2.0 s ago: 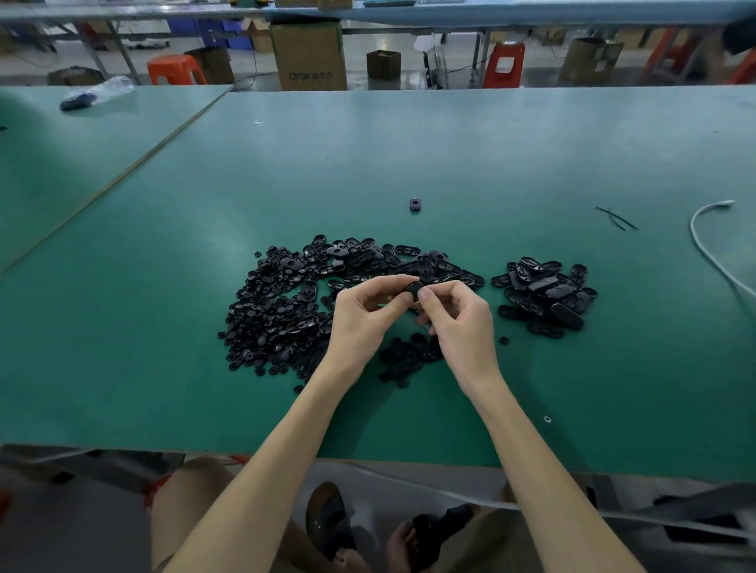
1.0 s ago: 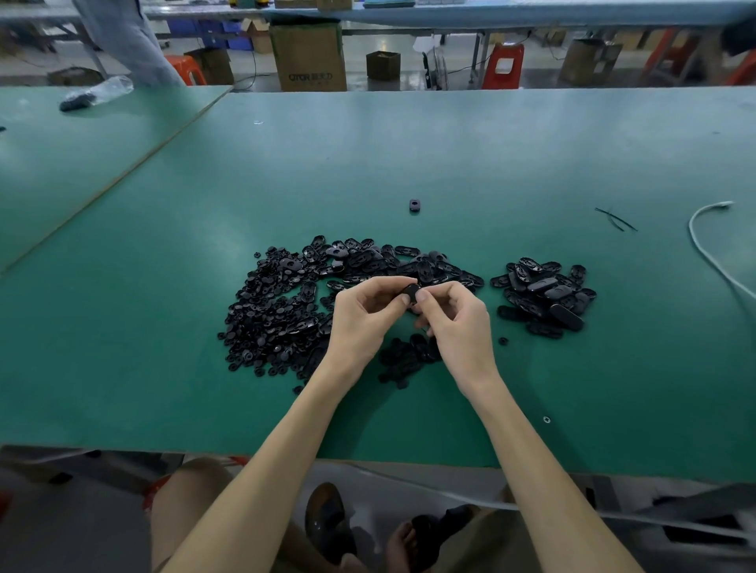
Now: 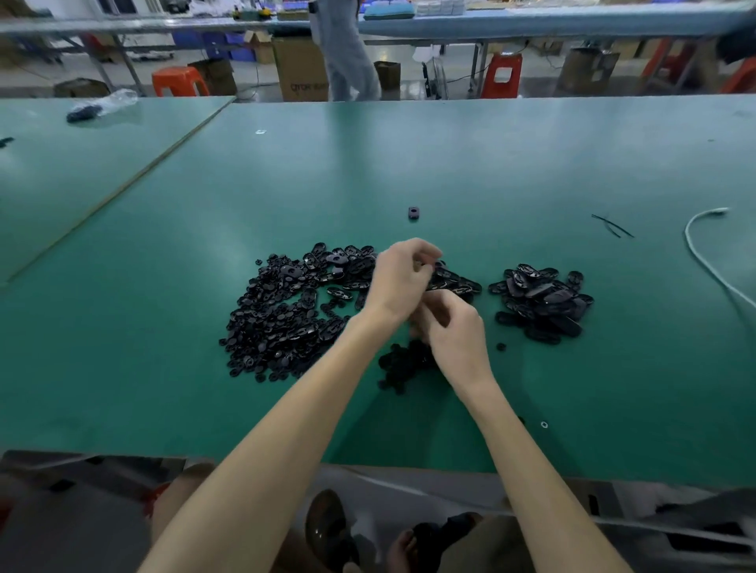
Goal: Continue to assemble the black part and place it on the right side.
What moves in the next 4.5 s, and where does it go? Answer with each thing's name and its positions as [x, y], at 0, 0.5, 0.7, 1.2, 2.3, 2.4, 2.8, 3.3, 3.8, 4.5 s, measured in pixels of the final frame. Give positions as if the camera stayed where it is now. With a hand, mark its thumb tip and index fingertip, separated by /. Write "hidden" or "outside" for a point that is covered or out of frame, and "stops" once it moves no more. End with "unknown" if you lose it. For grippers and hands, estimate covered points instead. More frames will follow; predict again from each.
left hand: [423, 268]/[436, 259] [413, 309]/[408, 299] [410, 308]/[404, 304] [370, 300]/[370, 295] [402, 295]/[395, 294] [402, 296]/[399, 293] [397, 292]/[395, 290] [404, 294]/[404, 309] [407, 301]/[406, 312] [409, 299]/[406, 315]
right hand: [419, 307]/[412, 310] [434, 298]/[428, 293] [436, 294]/[431, 291] [425, 301]/[423, 294] [424, 302]/[420, 291] [428, 300]/[427, 286] [429, 302]/[427, 290] [426, 300]/[421, 291] [423, 296]/[422, 294] [429, 294]/[426, 297]

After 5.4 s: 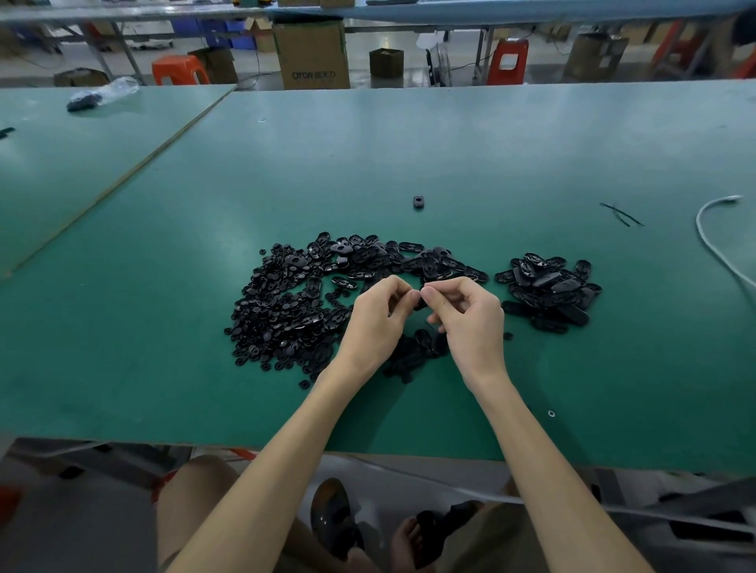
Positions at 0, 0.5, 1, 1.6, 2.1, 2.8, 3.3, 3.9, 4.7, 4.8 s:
black oval plastic part: [421, 299] [419, 294] [410, 289] [405, 285] [420, 293] [423, 292] [416, 293] [405, 295] [416, 291] [420, 287]
left hand: [414, 292]/[411, 305] [415, 286]/[404, 298] [407, 284]/[392, 281] [412, 292]/[411, 279] [420, 303]/[418, 282] [414, 297]/[420, 283] [417, 298]/[420, 286] [409, 304]/[411, 294] [413, 300]/[416, 288] [415, 296]/[418, 285]

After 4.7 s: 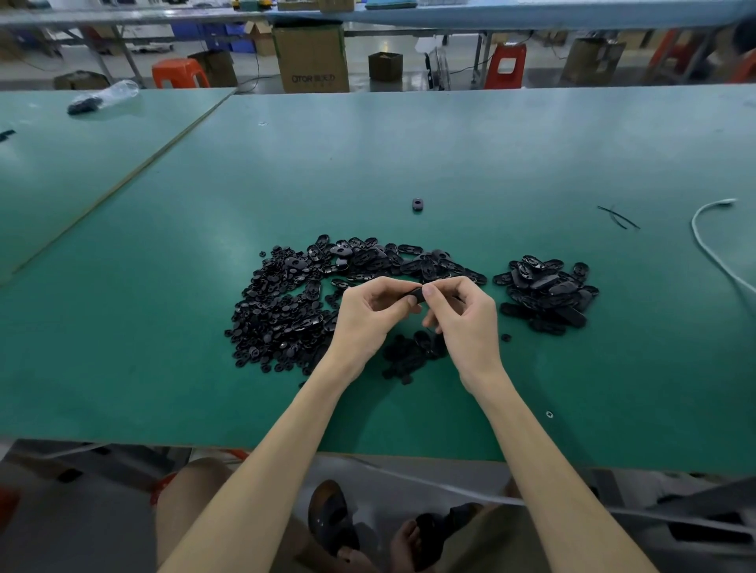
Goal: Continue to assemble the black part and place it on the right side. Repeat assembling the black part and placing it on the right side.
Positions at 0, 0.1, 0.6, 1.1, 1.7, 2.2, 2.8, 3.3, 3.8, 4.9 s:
black oval plastic part: [416, 293] [420, 289] [535, 265] hidden hidden hidden hidden hidden hidden hidden
black oval plastic part: hidden hidden hidden hidden [386, 280] [415, 288] [414, 290] [414, 292] [417, 291] [429, 291]
left hand: [412, 302]/[415, 290] [414, 297]/[417, 286] [517, 263]/[527, 256] [410, 255]/[418, 250] [376, 270]/[379, 270] [376, 285]/[380, 283] [365, 311]/[360, 306] [364, 302]/[353, 303] [387, 292]/[380, 294] [388, 298]/[398, 294]
right hand: [428, 288]/[428, 294] [433, 286]/[428, 288] [442, 306]/[429, 296] [427, 299]/[417, 297] [425, 300]/[418, 296] [424, 294]/[424, 290] [422, 296]/[421, 291] [421, 296]/[420, 294] [426, 292]/[423, 291] [442, 290]/[430, 275]

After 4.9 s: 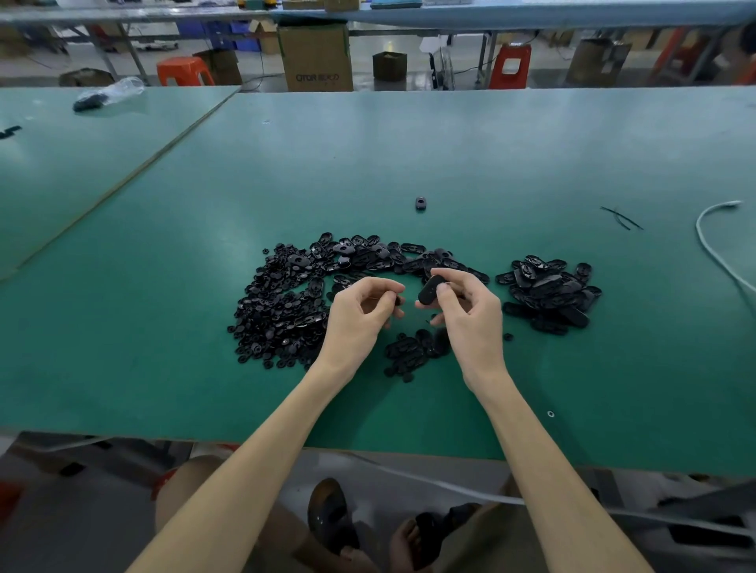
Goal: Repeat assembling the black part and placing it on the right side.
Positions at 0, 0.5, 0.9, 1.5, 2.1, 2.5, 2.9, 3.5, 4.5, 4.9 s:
black oval plastic part: [431, 289] [426, 287] [420, 290] [411, 294] [407, 295] [404, 297] [403, 297] [408, 296] [393, 292] [398, 289]
left hand: [390, 295]/[401, 292] [393, 299]/[404, 297] [398, 301]/[403, 293] [400, 300]/[400, 290] [399, 298]/[391, 288] [400, 299]/[392, 292] [404, 302]/[402, 288] [408, 303]/[403, 289] [401, 294]/[398, 285] [405, 300]/[402, 289]
right hand: [444, 288]/[432, 273] [429, 293]/[430, 278] [424, 302]/[419, 281] [415, 305]/[414, 289] [412, 308]/[409, 290] [410, 311]/[407, 295] [417, 301]/[408, 290] [422, 292]/[417, 286] [402, 305]/[410, 301] [415, 285]/[415, 289]

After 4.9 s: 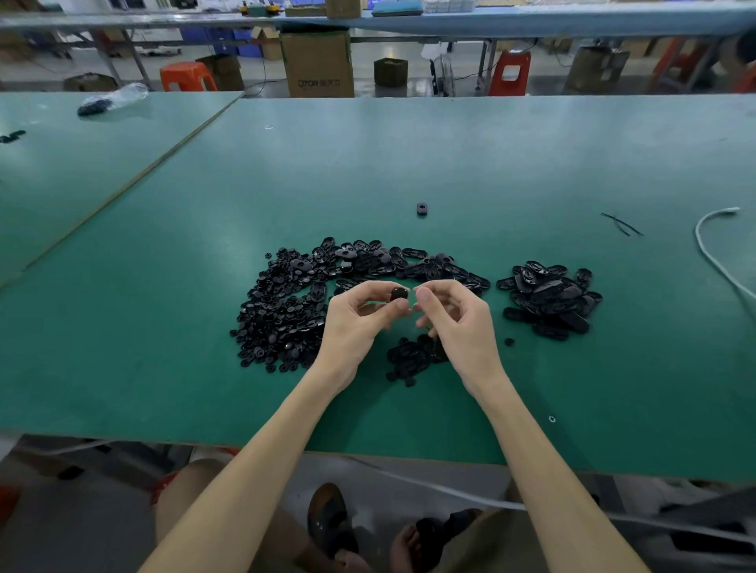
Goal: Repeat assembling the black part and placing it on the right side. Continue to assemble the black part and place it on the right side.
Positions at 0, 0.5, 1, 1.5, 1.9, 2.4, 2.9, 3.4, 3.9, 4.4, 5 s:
black oval plastic part: [399, 294] [413, 302] [411, 306] [409, 305] [404, 308] [412, 305] [447, 263] hidden hidden hidden hidden
black oval plastic part: hidden hidden hidden hidden hidden hidden hidden hidden hidden [377, 285] [415, 297]
left hand: [407, 305]/[403, 294] [412, 309]/[410, 293] [408, 307]/[409, 296] [406, 310]/[411, 296] [400, 313]/[409, 301] [406, 313]/[413, 295] [440, 272]/[442, 260] [533, 272]/[542, 259] [371, 269]/[376, 264] [379, 283]/[365, 279] [363, 324]/[359, 315]
right hand: [417, 290]/[416, 294] [423, 294]/[422, 296] [418, 295]/[419, 296] [417, 299]/[419, 296] [411, 306]/[416, 302] [419, 300]/[422, 296] [427, 297]/[428, 288] [438, 302]/[426, 295] [424, 306]/[420, 296] [426, 299]/[420, 296] [419, 305]/[419, 291]

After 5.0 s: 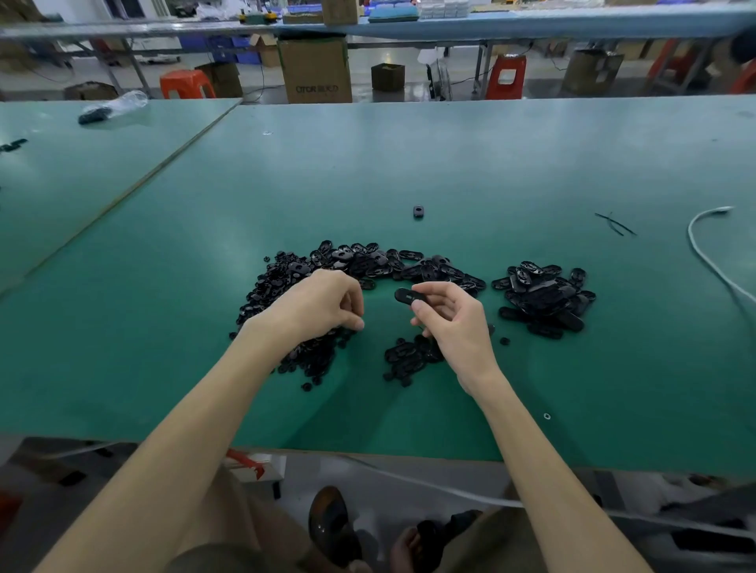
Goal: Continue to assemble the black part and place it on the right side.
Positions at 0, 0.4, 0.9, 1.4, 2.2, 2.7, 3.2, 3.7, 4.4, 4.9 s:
black oval plastic part: [411, 298] [410, 299] [425, 291] [422, 291] [419, 294] [414, 293] [411, 294] [406, 293] [416, 292] [420, 299]
left hand: [361, 325]/[356, 316] [370, 308]/[363, 306] [411, 292]/[409, 288] [411, 301]/[405, 286] [411, 303]/[407, 292] [408, 302]/[401, 290] [409, 300]/[400, 288] [410, 297]/[399, 292] [418, 301]/[416, 283] [420, 307]/[421, 286]
right hand: [415, 305]/[415, 292] [414, 306]/[413, 293] [427, 298]/[427, 285] [424, 299]/[425, 284] [420, 304]/[419, 289] [419, 305]/[414, 290] [417, 304]/[412, 290] [422, 298]/[413, 283] [427, 290]/[421, 289] [429, 289]/[425, 298]

